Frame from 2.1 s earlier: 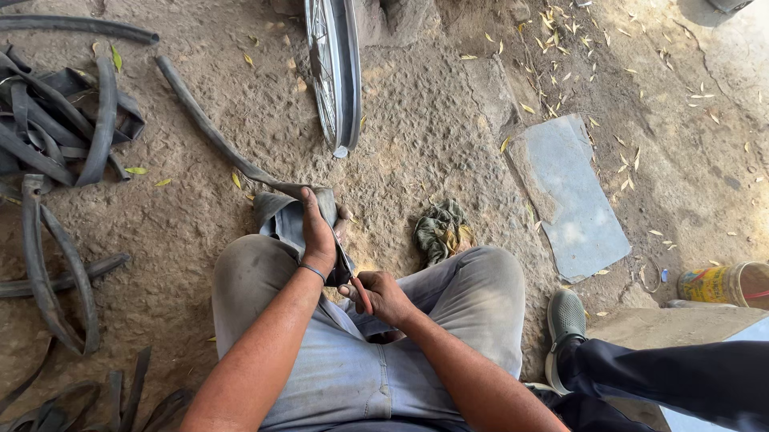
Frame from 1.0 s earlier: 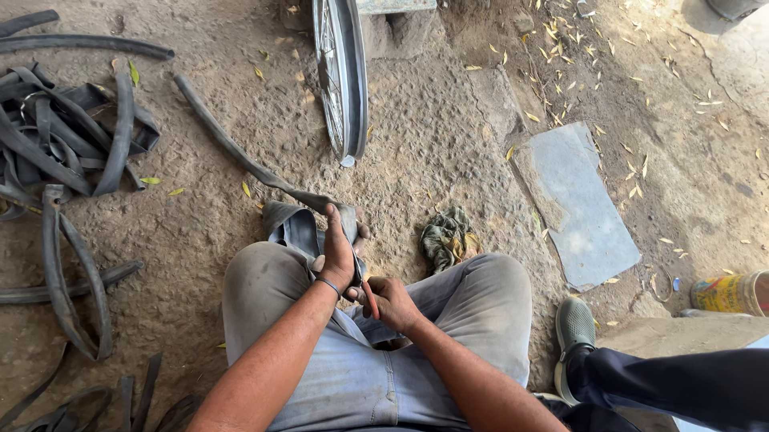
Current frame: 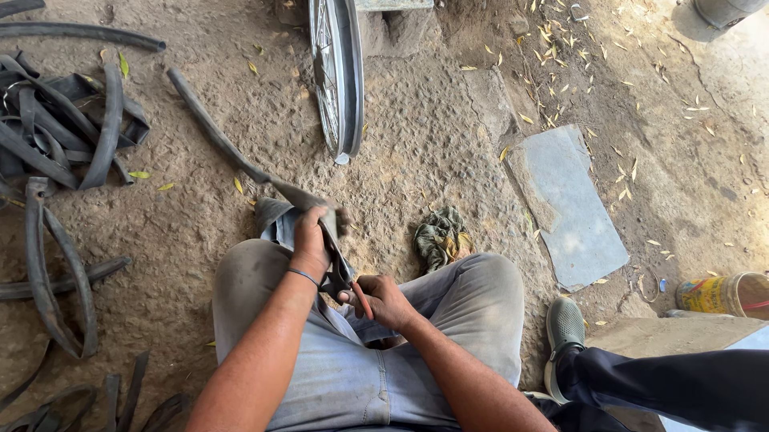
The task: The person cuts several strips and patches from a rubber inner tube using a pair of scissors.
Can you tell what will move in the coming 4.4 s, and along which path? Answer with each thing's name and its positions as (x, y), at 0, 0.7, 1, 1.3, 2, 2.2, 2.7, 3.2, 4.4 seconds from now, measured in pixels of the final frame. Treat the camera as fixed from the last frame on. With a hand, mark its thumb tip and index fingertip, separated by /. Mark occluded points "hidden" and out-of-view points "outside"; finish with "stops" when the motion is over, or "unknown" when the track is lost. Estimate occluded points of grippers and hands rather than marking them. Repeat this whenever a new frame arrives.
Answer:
long gray rubber inner tube: (322, 214) (324, 209) (331, 215) (336, 216) (342, 216) (334, 219) (302, 191) (320, 203) (331, 207)
left hand: (322, 205)/(337, 202) (302, 199)/(342, 200) (310, 201)/(348, 204) (315, 205)/(353, 210) (324, 206)/(359, 212) (318, 201)/(337, 211) (314, 185)/(318, 188) (296, 193)/(324, 203) (311, 198)/(347, 220)

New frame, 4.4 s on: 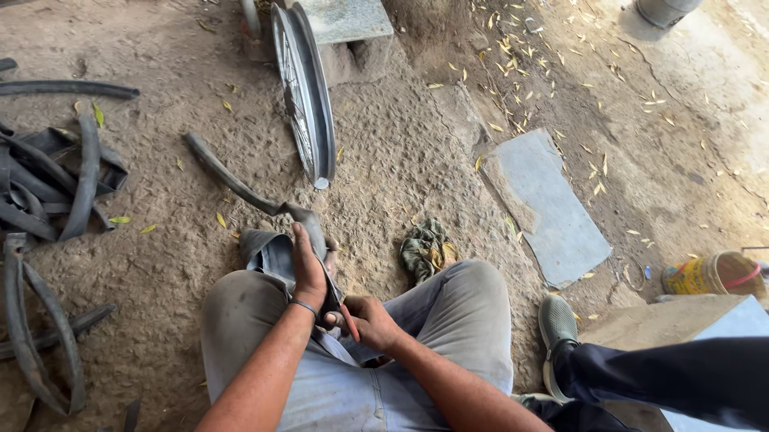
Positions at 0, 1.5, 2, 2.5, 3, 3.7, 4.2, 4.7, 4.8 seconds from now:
long gray rubber inner tube: (314, 233) (304, 244) (306, 236) (323, 238) (324, 239) (291, 230) (310, 232) (320, 231) (317, 231)
left hand: (292, 226)/(330, 243) (302, 234)/(312, 219) (285, 221)/(326, 220) (302, 225)/(341, 229) (306, 225)/(343, 227) (304, 235)/(303, 209) (286, 219)/(324, 215) (299, 222)/(337, 220) (296, 222)/(336, 220)

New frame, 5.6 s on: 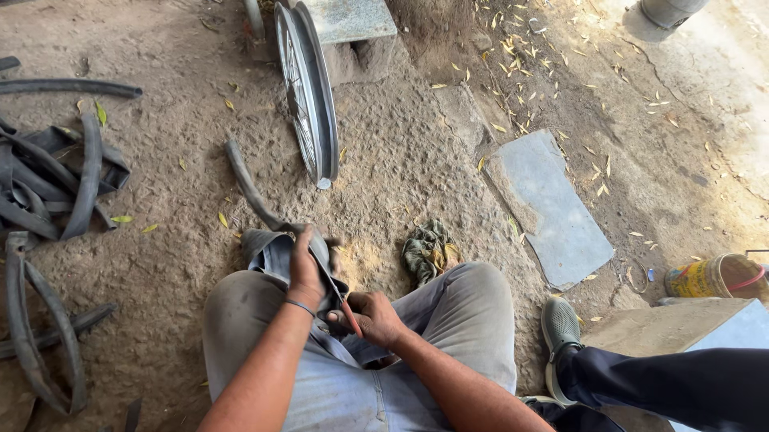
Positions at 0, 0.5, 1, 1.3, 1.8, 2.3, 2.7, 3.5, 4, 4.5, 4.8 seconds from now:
long gray rubber inner tube: (318, 248) (310, 231) (308, 233) (314, 233) (314, 241) (293, 235) (324, 203) (292, 243) (312, 225) (302, 224) (309, 225)
orange-handled scissors: (342, 301) (340, 304) (338, 303) (339, 298) (337, 295) (333, 299) (359, 273) (327, 304) (326, 295) (314, 294) (315, 291)
left hand: (306, 227)/(325, 227) (296, 220)/(319, 213) (295, 222)/(318, 218) (300, 223)/(325, 218) (304, 223)/(322, 225) (286, 207)/(296, 211) (308, 155)/(319, 133) (263, 204)/(292, 213) (296, 210)/(314, 201) (290, 209)/(302, 203) (299, 213)/(314, 203)
right hand: (330, 317)/(348, 317) (327, 322)/(345, 318) (325, 315)/(338, 322) (325, 309)/(339, 316) (325, 310)/(338, 312) (328, 316)/(353, 315) (346, 287)/(374, 276) (320, 330)/(343, 317) (325, 312)/(331, 308) (320, 305)/(326, 313) (317, 300)/(324, 310)

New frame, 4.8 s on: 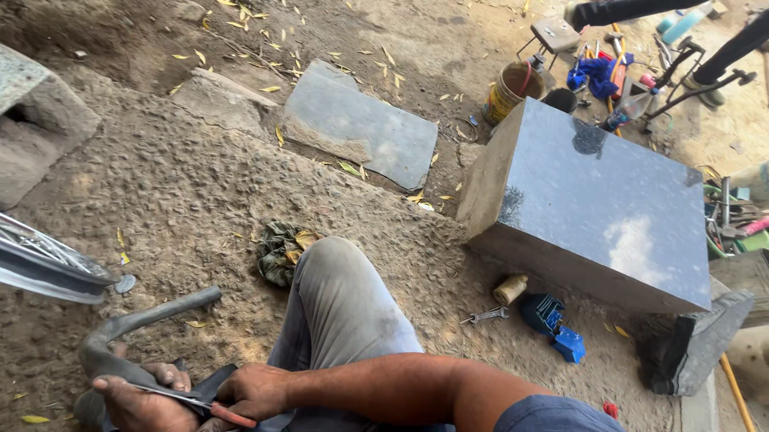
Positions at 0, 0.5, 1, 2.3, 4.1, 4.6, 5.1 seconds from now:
long gray rubber inner tube: (126, 371) (138, 356) (116, 403) (130, 372) hidden hidden (149, 366)
orange-handled scissors: (207, 406) (206, 388) (209, 413) (205, 411) hidden hidden hidden
left hand: (88, 383)/(120, 340) (102, 376)/(132, 334) (70, 383)/(65, 370) (77, 379)/(122, 333) unknown

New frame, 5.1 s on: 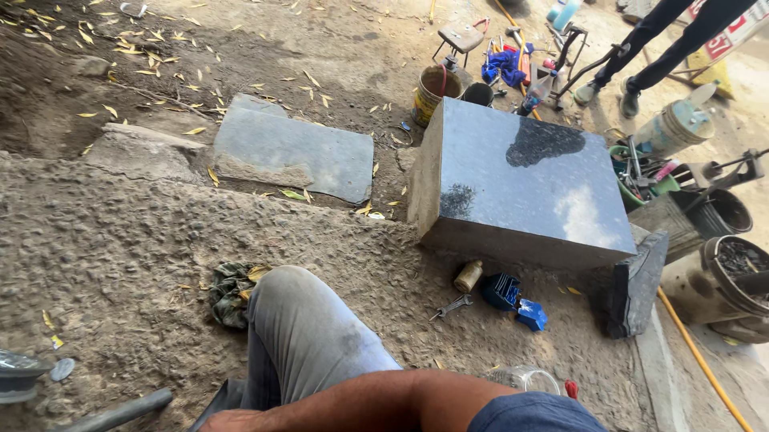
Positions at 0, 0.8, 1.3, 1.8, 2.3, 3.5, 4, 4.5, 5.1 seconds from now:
long gray rubber inner tube: (108, 418) (86, 425) (86, 423) (99, 407) (133, 391) outside (44, 267) (62, 230) (83, 236)
orange-handled scissors: hidden outside outside (183, 429) (193, 408) (152, 428) (174, 338) (179, 305) (159, 305)
left hand: (40, 412)/(69, 379) outside/(74, 401) outside/(86, 393) (58, 425)/(114, 384) (69, 405)/(107, 373) outside outside/(54, 234) (23, 242)/(96, 237) (20, 239)/(119, 222)
right hand: outside outside outside outside (191, 424)/(219, 422) outside (152, 381)/(171, 359) (164, 336)/(173, 328) (136, 331)/(168, 335)

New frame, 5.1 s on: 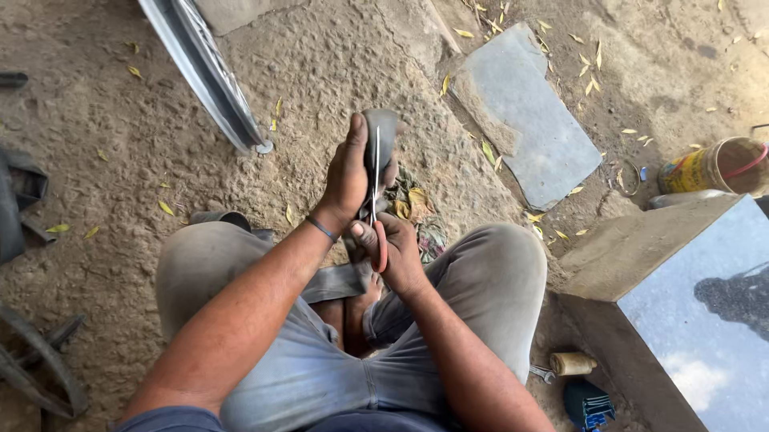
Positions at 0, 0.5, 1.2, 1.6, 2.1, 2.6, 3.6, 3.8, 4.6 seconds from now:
long gray rubber inner tube: (381, 138) (359, 116) (376, 121) (392, 127) (400, 128) (348, 140) (385, 116) (398, 114) (371, 113)
orange-handled scissors: (375, 216) (375, 212) (380, 204) (383, 207) (388, 202) (361, 217) (378, 207) (389, 201) (364, 213)
left hand: (357, 119)/(400, 139) (338, 91)/(384, 106) (356, 102)/(390, 120) (370, 115)/(401, 144) (380, 125)/(406, 140) (356, 98)/(371, 89) (368, 110)/(407, 117) (385, 118)/(409, 119) (349, 92)/(395, 115)
right hand: (355, 225)/(362, 237) (356, 228)/(363, 226) (357, 218)/(361, 210) (360, 214)/(365, 220) (363, 210)/(367, 210) (345, 228)/(356, 240) (356, 213)/(365, 221) (365, 208)/(365, 209) (346, 222)/(357, 231)

